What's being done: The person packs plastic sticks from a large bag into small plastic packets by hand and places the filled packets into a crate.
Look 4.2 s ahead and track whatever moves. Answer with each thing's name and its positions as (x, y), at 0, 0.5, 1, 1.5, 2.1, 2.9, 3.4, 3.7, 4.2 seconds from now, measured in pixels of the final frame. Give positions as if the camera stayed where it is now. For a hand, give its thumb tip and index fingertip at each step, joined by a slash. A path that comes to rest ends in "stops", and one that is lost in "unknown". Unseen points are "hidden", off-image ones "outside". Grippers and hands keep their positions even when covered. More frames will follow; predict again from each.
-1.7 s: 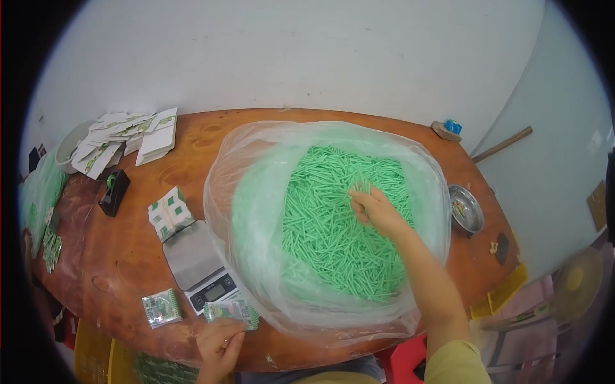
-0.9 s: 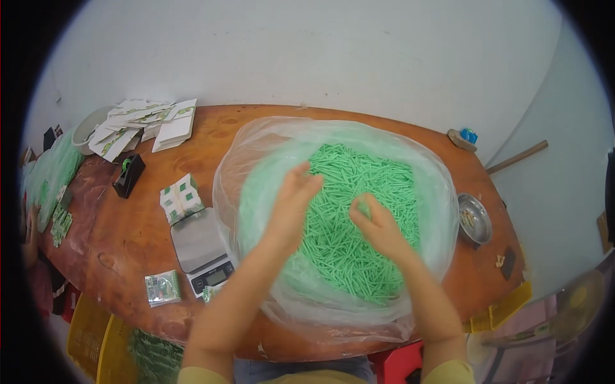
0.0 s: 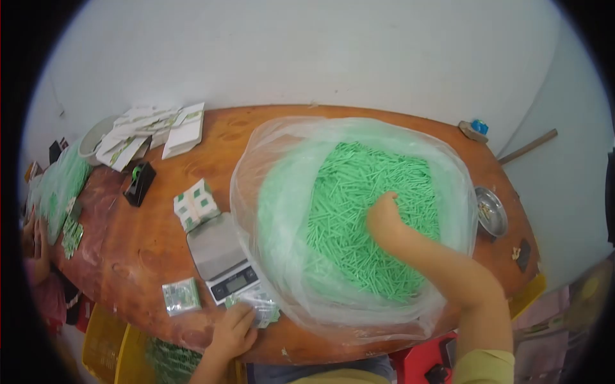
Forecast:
bunch of green plastic sticks: (402, 204) (409, 202) (386, 227) (385, 229) (353, 238) (318, 254) (255, 291) (148, 338) hidden
small printed plastic packet: (255, 307) (257, 309) (359, 247) (360, 247) (353, 235) (321, 249) (261, 287) (150, 337) hidden
left hand: (251, 325)/(252, 318) (260, 318)/(247, 317) (351, 258)/(343, 253) (350, 257)/(344, 252) (339, 238)/(341, 233) (304, 252)/(308, 245) (263, 302)/(259, 279) (149, 339)/(145, 331) unknown
right hand: (387, 223)/(388, 218) (396, 199)/(395, 211) (384, 209)/(367, 223) (391, 199)/(373, 215) (384, 198)/(362, 188) (338, 238)/(337, 228) (268, 297)/(256, 290) (210, 366)/(197, 359) unknown

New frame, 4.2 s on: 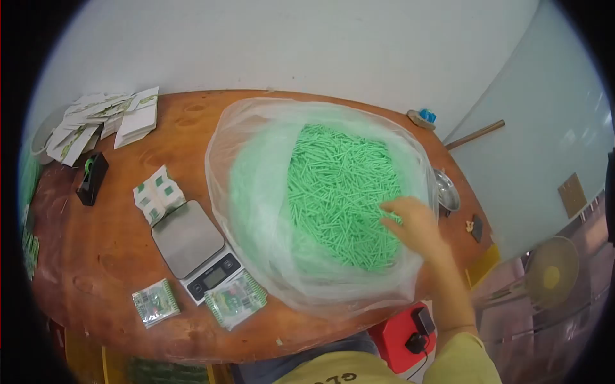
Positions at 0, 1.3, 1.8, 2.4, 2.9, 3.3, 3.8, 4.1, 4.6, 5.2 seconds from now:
bunch of green plastic sticks: hidden hidden (357, 191) (369, 219) (384, 205) (354, 216) (333, 225) (245, 280) outside hidden
small printed plastic packet: (235, 299) (235, 299) (235, 299) (233, 301) (318, 259) (334, 235) (334, 224) (258, 263) outside hidden

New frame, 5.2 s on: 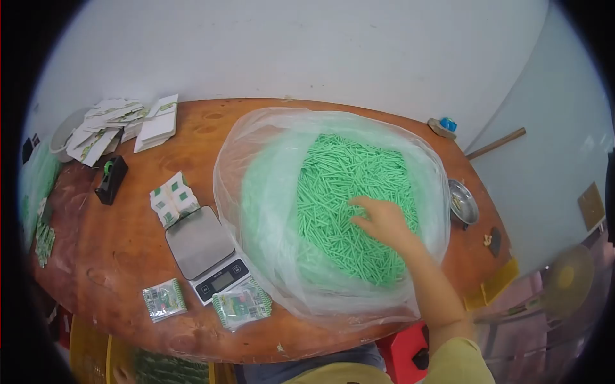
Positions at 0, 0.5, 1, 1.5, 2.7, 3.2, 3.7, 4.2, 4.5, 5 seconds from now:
bunch of green plastic sticks: hidden hidden hidden hidden (369, 221) (368, 216) (368, 211) (382, 209) (386, 218) (388, 233)
small printed plastic packet: (242, 304) (242, 304) (242, 304) (242, 304) (242, 304) (242, 304) (242, 304) (245, 302) (243, 300) (342, 260)
left hand: (120, 366)/(119, 367) (180, 340)/(178, 334) (233, 337)/(236, 334) (245, 335)/(247, 330) (278, 321)/(280, 314) (387, 206)/(367, 161) (268, 240)/(267, 218) (253, 325)/(253, 311) (250, 318)/(249, 313) (343, 268)/(335, 261)
right hand: (357, 225)/(356, 209) (352, 226)/(350, 218) (366, 216)/(364, 210) (353, 237)/(351, 226) (362, 230)/(373, 226) (360, 206)/(363, 200) (358, 211)/(358, 210) (364, 207)/(364, 204) (369, 215)/(365, 215) (376, 215)/(361, 226)

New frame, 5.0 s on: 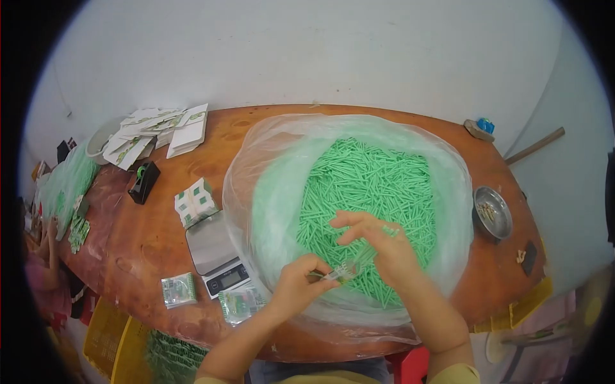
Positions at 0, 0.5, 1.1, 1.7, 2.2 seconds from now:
small printed plastic packet: (341, 273) (285, 297) hidden hidden hidden
left hand: (335, 282)/(328, 273) (278, 308)/(274, 283) (145, 360)/(144, 357) (140, 331)/(138, 328) (166, 328)/(163, 325)
right hand: (356, 231)/(342, 242) (308, 295)/(303, 292) (322, 293)/(318, 292) (366, 201)/(354, 186) (362, 187)/(359, 182)

